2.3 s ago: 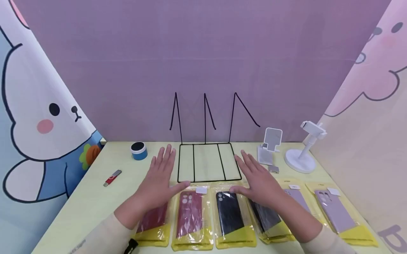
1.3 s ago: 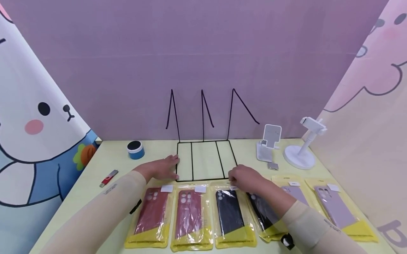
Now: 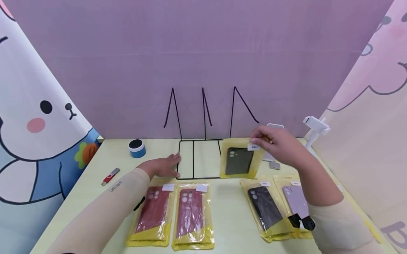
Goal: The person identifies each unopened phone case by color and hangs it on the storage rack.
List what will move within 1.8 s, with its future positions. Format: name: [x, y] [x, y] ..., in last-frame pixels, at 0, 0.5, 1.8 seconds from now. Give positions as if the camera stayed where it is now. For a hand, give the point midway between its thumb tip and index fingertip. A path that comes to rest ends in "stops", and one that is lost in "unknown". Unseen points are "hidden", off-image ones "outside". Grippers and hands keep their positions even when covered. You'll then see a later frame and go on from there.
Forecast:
black phone case in yellow pouch: [240, 159] [254, 144] [241, 125]
right hand: [250, 142] [263, 123] [249, 103]

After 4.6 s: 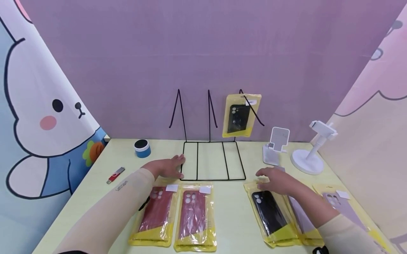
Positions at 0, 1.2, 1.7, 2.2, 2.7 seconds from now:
black phone case in yellow pouch: [270, 213] [271, 211] [268, 199] [257, 162] [258, 153]
right hand: [256, 182] [263, 177] [268, 167] [270, 150] [267, 127]

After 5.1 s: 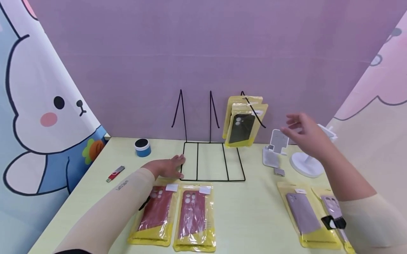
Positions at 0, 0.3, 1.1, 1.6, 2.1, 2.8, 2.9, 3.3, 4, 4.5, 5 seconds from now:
lilac phone case in yellow pouch: [305, 214] [305, 214] [305, 214] [306, 216] [304, 212] [273, 205] [266, 202] [243, 181] [221, 155] [217, 149] [213, 135]
right hand: [283, 123] [286, 151] [296, 186] [301, 189] [299, 181] [275, 172] [270, 170] [253, 163] [228, 132] [222, 123] [220, 113]

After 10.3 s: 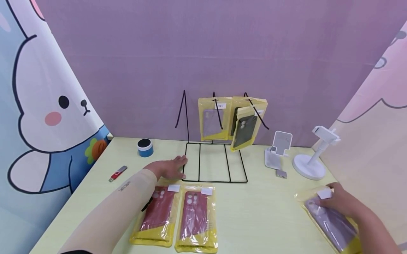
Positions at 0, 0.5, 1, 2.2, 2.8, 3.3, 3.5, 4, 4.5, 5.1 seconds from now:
lilac phone case in yellow pouch: [331, 222] [302, 206] [261, 186] [229, 158] [225, 150] [220, 141] [218, 136] [216, 131] stops
right hand: [322, 193] [295, 178] [268, 166] [240, 132] [234, 123] [230, 116] [229, 112] [228, 107] [229, 106] [235, 122]

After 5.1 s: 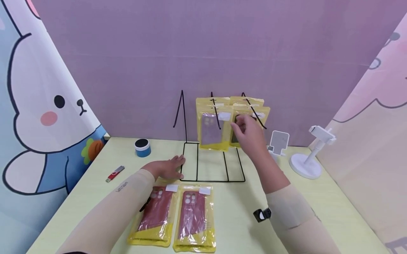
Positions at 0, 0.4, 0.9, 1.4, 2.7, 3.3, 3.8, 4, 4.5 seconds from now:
right hand: [232, 122] [231, 156] [237, 173] stops

